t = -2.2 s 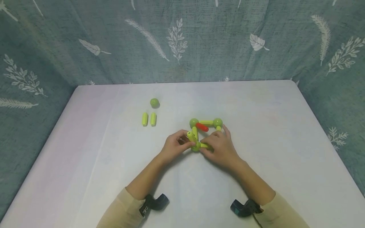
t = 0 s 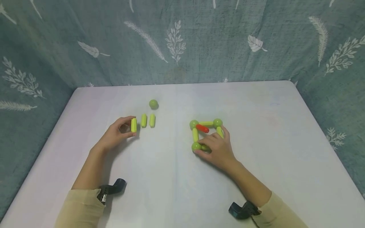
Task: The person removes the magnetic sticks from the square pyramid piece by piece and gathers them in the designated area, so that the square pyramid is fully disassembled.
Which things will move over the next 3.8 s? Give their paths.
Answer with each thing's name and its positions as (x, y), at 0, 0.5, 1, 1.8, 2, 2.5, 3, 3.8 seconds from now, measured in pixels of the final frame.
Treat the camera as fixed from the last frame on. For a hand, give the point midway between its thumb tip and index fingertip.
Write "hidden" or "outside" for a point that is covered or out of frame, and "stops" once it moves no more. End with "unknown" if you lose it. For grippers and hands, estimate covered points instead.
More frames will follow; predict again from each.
red magnetic stick: (202, 129) (202, 129) (202, 129) (198, 129) (196, 132) (197, 133) (200, 137) (195, 131)
green magnetic ball: (194, 125) (194, 125) (194, 125) (187, 129) (185, 134) (187, 138) (201, 143) (201, 142)
lime green magnetic stick: (196, 136) (196, 136) (196, 136) (195, 141) (194, 144) (202, 142) hidden hidden
green magnetic ball: (196, 148) (196, 148) (196, 148) (199, 150) (202, 152) (213, 145) (224, 132) (224, 131)
green magnetic stick-and-ball frame: (210, 130) (210, 130) (210, 130) (208, 126) (206, 127) (208, 126) (205, 123) (206, 123)
left hand: (132, 126) (133, 121) (132, 121) (192, 127) (193, 131) (193, 131) (198, 139) (191, 131)
right hand: (191, 148) (192, 148) (191, 148) (195, 148) (194, 150) (203, 142) (196, 142) (196, 144)

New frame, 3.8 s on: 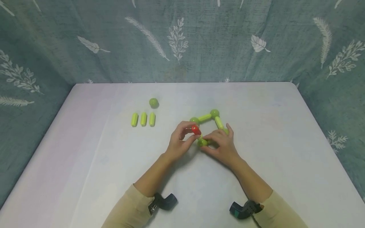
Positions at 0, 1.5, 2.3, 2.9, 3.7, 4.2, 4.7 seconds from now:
red magnetic stick: (196, 130) (139, 126) (127, 121) stops
green magnetic ball: (202, 142) (202, 144) (202, 144) (202, 144) (202, 146) (196, 145) (194, 147)
lime green magnetic stick: hidden (212, 142) (211, 142) (211, 142) (211, 143) (205, 143) (202, 145)
left hand: (193, 131) (139, 126) (126, 121) (125, 120) (118, 117) (153, 132) (194, 147)

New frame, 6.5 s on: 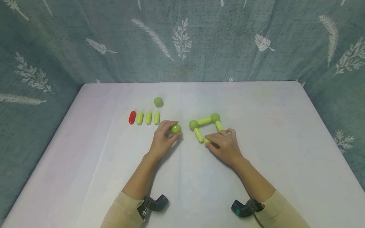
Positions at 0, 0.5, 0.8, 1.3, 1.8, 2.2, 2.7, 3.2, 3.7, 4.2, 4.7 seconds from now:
green magnetic ball: (176, 129) (165, 117) (149, 103) (144, 101) stops
left hand: (175, 129) (163, 115) (147, 102) (142, 99) (141, 103) (142, 103) (143, 102) (143, 102) (143, 102) (142, 101) (169, 116)

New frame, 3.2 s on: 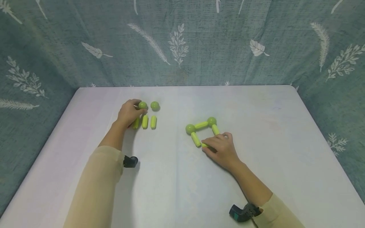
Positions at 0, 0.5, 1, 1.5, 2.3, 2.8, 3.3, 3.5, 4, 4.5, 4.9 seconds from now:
lime green magnetic stick: (205, 145) (205, 145) (205, 145) (206, 143) (196, 142) (196, 143) (194, 147) (181, 144) (146, 140) (153, 143) (157, 146)
green magnetic stick-and-ball frame: (204, 130) (203, 130) (203, 130) (202, 130) (195, 129) stops
left hand: (139, 106) (139, 106) (138, 105) (165, 120) (192, 143) (191, 145) (188, 148) (176, 145) (142, 141) (151, 143) (156, 145)

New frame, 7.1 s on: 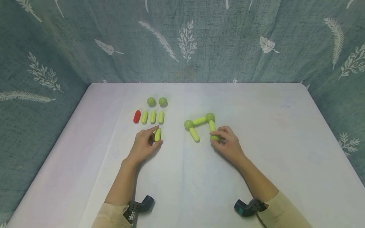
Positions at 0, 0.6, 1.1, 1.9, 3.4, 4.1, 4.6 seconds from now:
green magnetic ball: (215, 138) (215, 139) (215, 138) (215, 139) (197, 146) (194, 141) (188, 137)
green magnetic stick-and-ball frame: (201, 126) (202, 126) (201, 126) (201, 126) (202, 129) (207, 132) (210, 134)
left hand: (156, 133) (156, 134) (157, 133) (164, 138) (193, 146) (192, 141) (186, 136)

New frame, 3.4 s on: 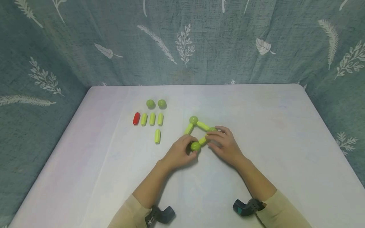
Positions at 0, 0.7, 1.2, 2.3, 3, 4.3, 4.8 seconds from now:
green magnetic ball: (196, 146) (193, 142) (187, 138) (155, 115) (137, 105) stops
green magnetic stick-and-ball frame: (201, 130) (206, 133) (208, 135) (207, 131) stops
left hand: (192, 146) (191, 142) (185, 137) (152, 114) (133, 103) stops
right hand: (202, 141) (202, 143) (205, 143) (209, 138) stops

